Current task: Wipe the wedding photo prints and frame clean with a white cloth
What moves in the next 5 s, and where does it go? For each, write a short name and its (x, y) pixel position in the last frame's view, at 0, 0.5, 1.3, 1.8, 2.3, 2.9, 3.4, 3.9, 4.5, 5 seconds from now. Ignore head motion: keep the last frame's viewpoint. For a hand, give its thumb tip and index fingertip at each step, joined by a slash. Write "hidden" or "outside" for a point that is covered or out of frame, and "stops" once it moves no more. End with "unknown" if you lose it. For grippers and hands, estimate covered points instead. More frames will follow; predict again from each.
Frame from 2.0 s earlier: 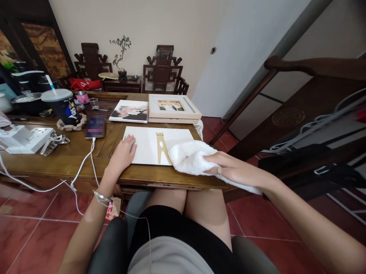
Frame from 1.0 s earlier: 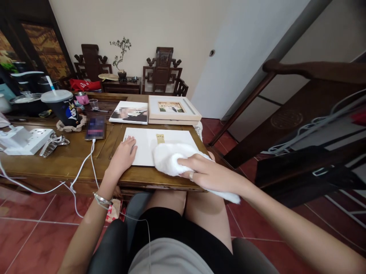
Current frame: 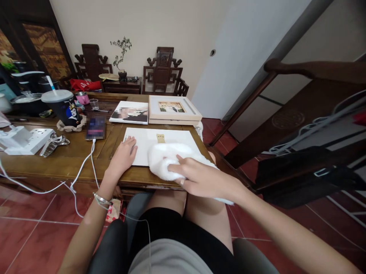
white cloth: (172, 160) (165, 132) (161, 148) (146, 142) (164, 139) (147, 128) (192, 141) (186, 138) (195, 158) (181, 133)
left hand: (136, 147)/(140, 144) (136, 147)/(139, 143) (136, 147)/(140, 143) (118, 131)/(125, 128) (137, 147)/(137, 141) stops
right hand: (179, 176)/(171, 179) (159, 140)/(155, 140) (164, 158)/(157, 159) (144, 154)/(137, 156) (163, 145)/(162, 149) (142, 128)/(140, 128) (194, 148)/(189, 148) (189, 143)/(183, 142) (205, 169)/(202, 172) (182, 137)/(179, 139)

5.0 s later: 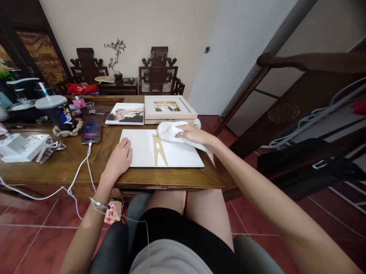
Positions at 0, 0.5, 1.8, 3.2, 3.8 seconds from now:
white cloth: (176, 132) (188, 161) (160, 141) (151, 147) (157, 134)
right hand: (177, 136)/(174, 139) (200, 173)/(202, 176) (157, 149)/(154, 151) (146, 161)/(141, 160) (146, 140)/(143, 141)

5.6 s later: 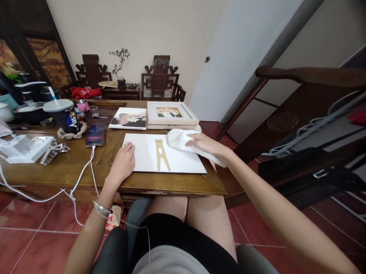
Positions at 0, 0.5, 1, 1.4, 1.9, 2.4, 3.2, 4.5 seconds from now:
white cloth: (188, 142) (186, 144) (184, 146) (190, 157) (183, 138) (185, 146) (190, 166) (164, 140)

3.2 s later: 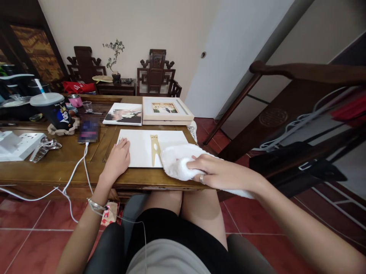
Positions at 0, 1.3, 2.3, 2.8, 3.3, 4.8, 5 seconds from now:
white cloth: (184, 161) (159, 136) (152, 133) (151, 159) (155, 133) (163, 130) (177, 132)
left hand: (127, 150)/(132, 144) (127, 150)/(131, 143) (127, 150)/(132, 143) (128, 150)/(132, 144) (127, 144)/(129, 137) (130, 150)/(131, 143) (130, 150)/(131, 144)
right hand: (195, 176)/(198, 178) (154, 143)/(150, 145) (141, 142)/(137, 140) (155, 173)/(150, 176) (143, 138)/(140, 138) (160, 131)/(159, 132) (174, 134)/(173, 136)

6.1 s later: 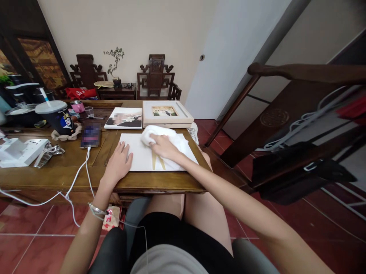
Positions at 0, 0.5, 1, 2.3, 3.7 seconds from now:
white cloth: (163, 139) (186, 156) (191, 145) (184, 142) (190, 166)
large dark wedding photo print with white back and gold stand: (156, 152) (155, 152) (157, 150) (154, 119) (144, 157)
left hand: (132, 154)/(131, 146) (127, 153)/(121, 144) (120, 138)/(118, 137) (150, 145)/(135, 130) (130, 181)/(127, 173)
right hand: (151, 144)/(147, 145) (190, 164)/(193, 168) (189, 155)/(190, 160) (174, 155)/(174, 153) (177, 145)/(175, 150)

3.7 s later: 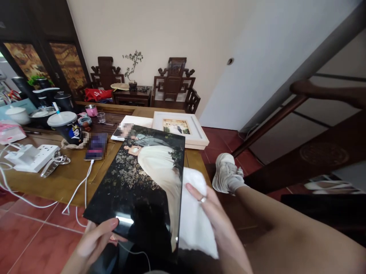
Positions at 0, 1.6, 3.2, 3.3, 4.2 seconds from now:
white cloth: (194, 209) (187, 178) (185, 175) (186, 174) (186, 182)
large dark wedding photo print with white back and gold stand: (143, 186) (120, 188) stops
left hand: (123, 218)/(123, 200) (95, 221)/(92, 217) (97, 213)/(91, 209) unknown
right hand: (182, 181)/(180, 181) (183, 196)/(176, 193) (178, 197)/(177, 191) (182, 194)/(180, 190) (135, 146)/(134, 140)

